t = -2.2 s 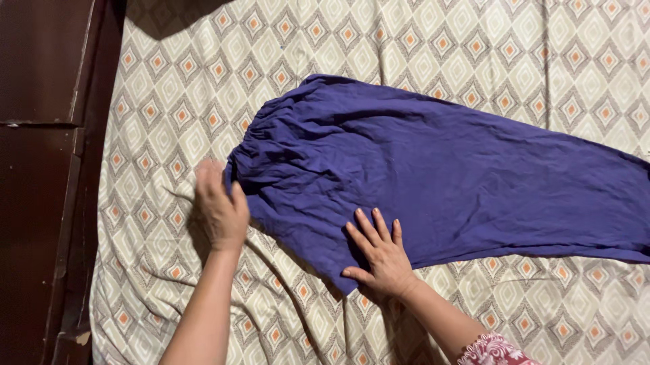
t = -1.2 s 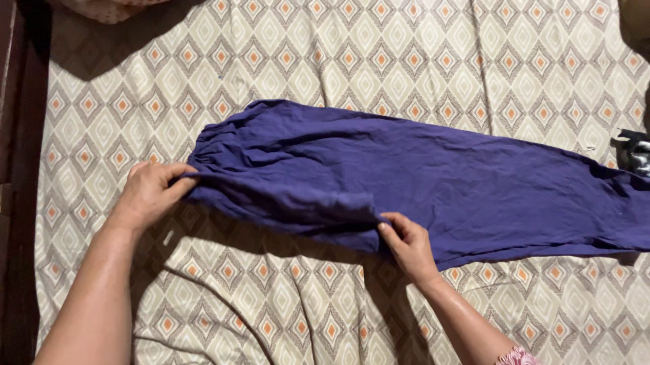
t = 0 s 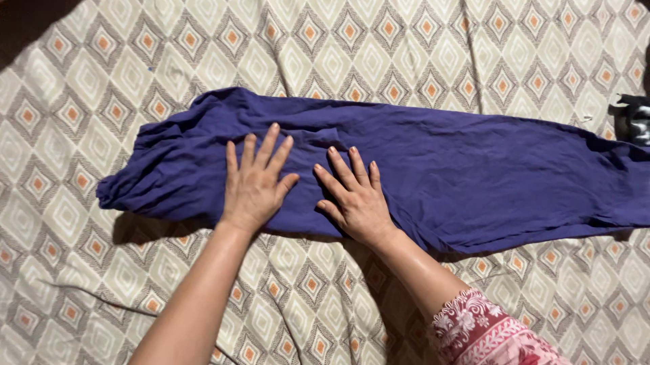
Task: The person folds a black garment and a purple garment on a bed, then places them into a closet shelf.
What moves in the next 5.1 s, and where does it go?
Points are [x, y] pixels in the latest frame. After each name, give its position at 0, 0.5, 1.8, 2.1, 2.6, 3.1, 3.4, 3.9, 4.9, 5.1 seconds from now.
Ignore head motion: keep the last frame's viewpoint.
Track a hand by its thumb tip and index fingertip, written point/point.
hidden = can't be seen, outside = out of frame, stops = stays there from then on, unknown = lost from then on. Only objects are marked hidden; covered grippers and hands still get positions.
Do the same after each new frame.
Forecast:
purple pants: [391, 170] [391, 175] [449, 180] [462, 182] [472, 187] [472, 181] [481, 180] [487, 177] [455, 170] [454, 159]
left hand: [300, 178]/[293, 140] [298, 175]/[289, 138] [361, 213]/[362, 175] [427, 235]/[427, 186] [362, 180]/[351, 144] [365, 181]/[344, 143] [364, 180]/[342, 144] [374, 184]/[349, 147] [287, 169]/[279, 170] [287, 171]/[281, 178]
right hand: [318, 205]/[318, 167] [316, 212]/[322, 167] [423, 179]/[398, 157] [454, 177]/[451, 156] [375, 193]/[380, 157] [366, 194]/[376, 153] [367, 193]/[376, 151] [374, 198]/[381, 157] [289, 111]/[302, 101] [293, 85]/[303, 82]

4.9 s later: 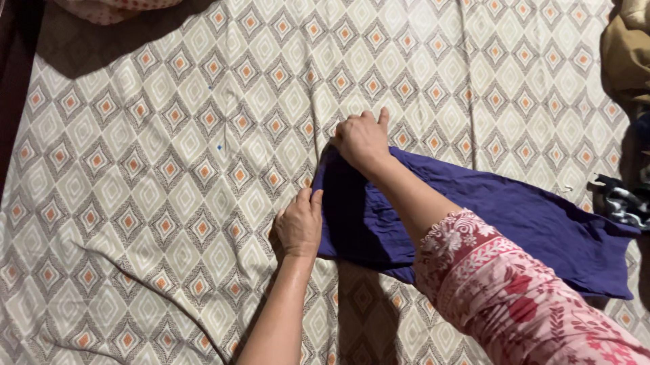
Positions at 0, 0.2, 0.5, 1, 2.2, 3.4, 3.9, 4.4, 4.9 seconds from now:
purple pants: [457, 218] [455, 207] [452, 202] [457, 210] [488, 234] [499, 237] [491, 235] [487, 231] [488, 229]
left hand: [319, 190]/[308, 190] [318, 192]/[308, 198] [314, 192]/[308, 199] [320, 195]/[313, 197] [455, 257]/[469, 216] [467, 226]/[449, 191] [461, 233]/[442, 191] [457, 197]/[446, 168] [449, 193]/[441, 163]
right hand: [330, 142]/[341, 137] [337, 122]/[344, 121] [340, 121]/[349, 118] [369, 210]/[383, 170] [489, 211]/[469, 193] [430, 230]/[440, 194] [456, 200]/[471, 175] [450, 195]/[467, 171] [440, 265]/[464, 222]

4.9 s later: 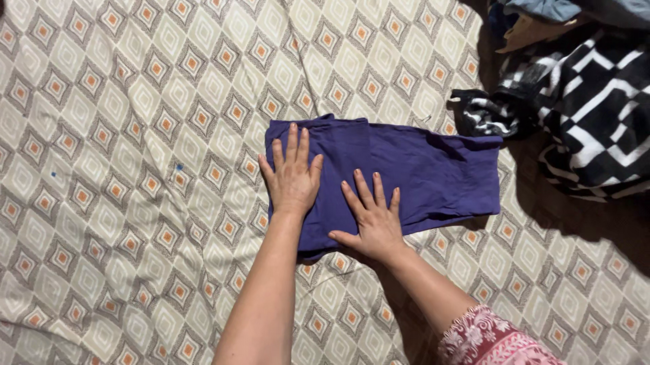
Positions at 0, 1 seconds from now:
purple pants: [371, 182] [449, 176]
left hand: [320, 159]/[302, 130] [480, 230]/[472, 184]
right hand: [330, 236]/[344, 183] [479, 192]/[488, 165]

